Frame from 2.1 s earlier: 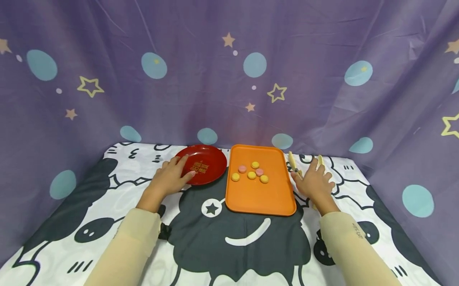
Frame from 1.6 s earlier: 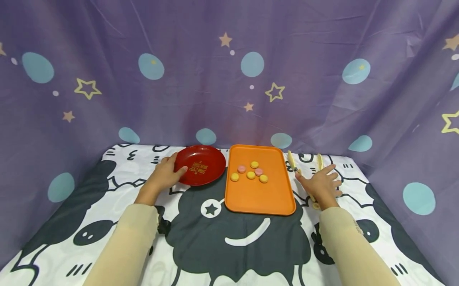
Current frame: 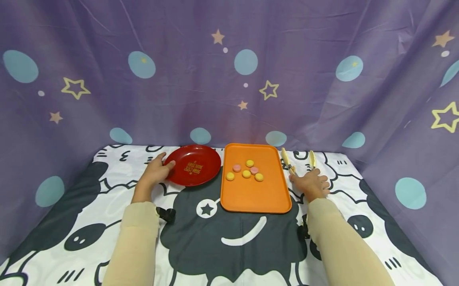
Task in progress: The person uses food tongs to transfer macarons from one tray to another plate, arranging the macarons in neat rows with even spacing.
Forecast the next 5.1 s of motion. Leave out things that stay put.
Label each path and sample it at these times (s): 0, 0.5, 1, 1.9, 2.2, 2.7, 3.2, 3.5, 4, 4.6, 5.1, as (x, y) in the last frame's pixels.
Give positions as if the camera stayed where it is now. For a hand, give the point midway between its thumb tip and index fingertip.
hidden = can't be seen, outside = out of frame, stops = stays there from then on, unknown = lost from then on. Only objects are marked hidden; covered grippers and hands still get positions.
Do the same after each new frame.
yellow-tipped metal food tongs: (303, 174) (307, 169) (305, 161) (295, 155) (292, 157) (286, 162) (284, 170) (285, 173) (287, 177) (289, 181) (289, 184)
right hand: (299, 175) (302, 168) (299, 161) (289, 155) (286, 157) (278, 162) (276, 170) (279, 174) (281, 181) (285, 183) (285, 187)

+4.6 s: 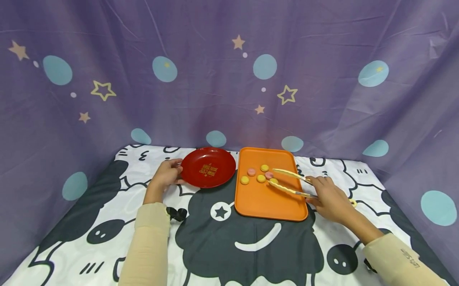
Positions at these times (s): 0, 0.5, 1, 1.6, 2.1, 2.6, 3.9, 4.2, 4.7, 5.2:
yellow-tipped metal food tongs: (306, 187) (306, 190) (305, 189) (304, 189) (304, 189) (299, 181) (256, 166) (250, 163) (245, 162) (244, 163)
yellow macaron: (273, 181) (273, 181) (273, 181) (273, 180) (273, 180) (267, 173) (227, 163) (223, 160) stops
right hand: (301, 189) (301, 193) (301, 192) (300, 192) (300, 192) (295, 185) (252, 171) (244, 167) stops

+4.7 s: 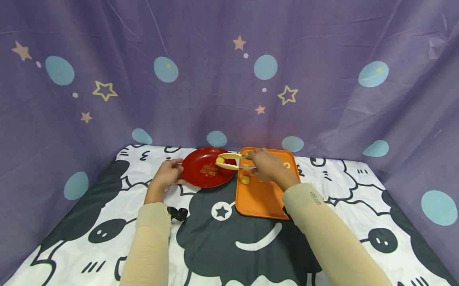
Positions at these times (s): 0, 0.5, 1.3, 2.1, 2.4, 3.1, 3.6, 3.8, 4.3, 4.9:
yellow-tipped metal food tongs: (246, 162) (245, 163) (245, 165) (252, 163) (259, 165) (281, 172) (296, 178) (301, 181) stops
right hand: (242, 166) (241, 168) (240, 169) (248, 166) (255, 166) (276, 174) (291, 180) (297, 183) (300, 185) (301, 187)

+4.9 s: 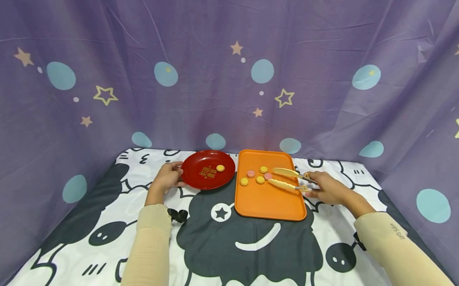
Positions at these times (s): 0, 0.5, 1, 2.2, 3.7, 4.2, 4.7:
yellow-tipped metal food tongs: (301, 182) (299, 181) (298, 181) (289, 171) (250, 162) (241, 163) (239, 166)
pink macaron: (268, 176) (268, 176) (268, 174) (259, 165) (222, 158) (214, 161) (213, 164)
right hand: (299, 187) (296, 186) (294, 185) (285, 176) (246, 168) (239, 169) (235, 169)

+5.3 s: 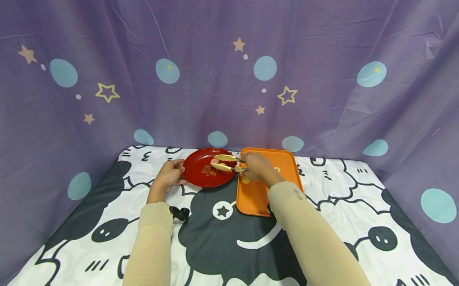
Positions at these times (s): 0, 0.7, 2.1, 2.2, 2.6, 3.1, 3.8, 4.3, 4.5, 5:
yellow-tipped metal food tongs: (240, 164) (239, 166) (247, 165) (250, 165) (261, 167) (278, 170) (289, 177) (293, 180) stops
right hand: (235, 169) (235, 171) (244, 169) (246, 169) (256, 171) (272, 173) (284, 182) (289, 186) stops

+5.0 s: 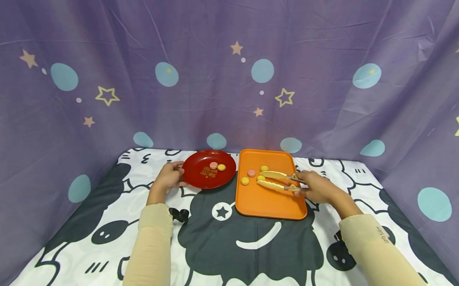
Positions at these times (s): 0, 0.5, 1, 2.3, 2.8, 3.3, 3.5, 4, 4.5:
yellow-tipped metal food tongs: (291, 182) (292, 183) (292, 183) (276, 174) (264, 170) (254, 167) (250, 166) (241, 164) (236, 164)
yellow macaron: (261, 178) (261, 178) (261, 178) (245, 168) (233, 166) (223, 163) (219, 162) (212, 161) (208, 160)
right hand: (288, 187) (289, 188) (289, 188) (272, 179) (262, 175) (251, 173) (246, 172) (238, 170) (232, 168)

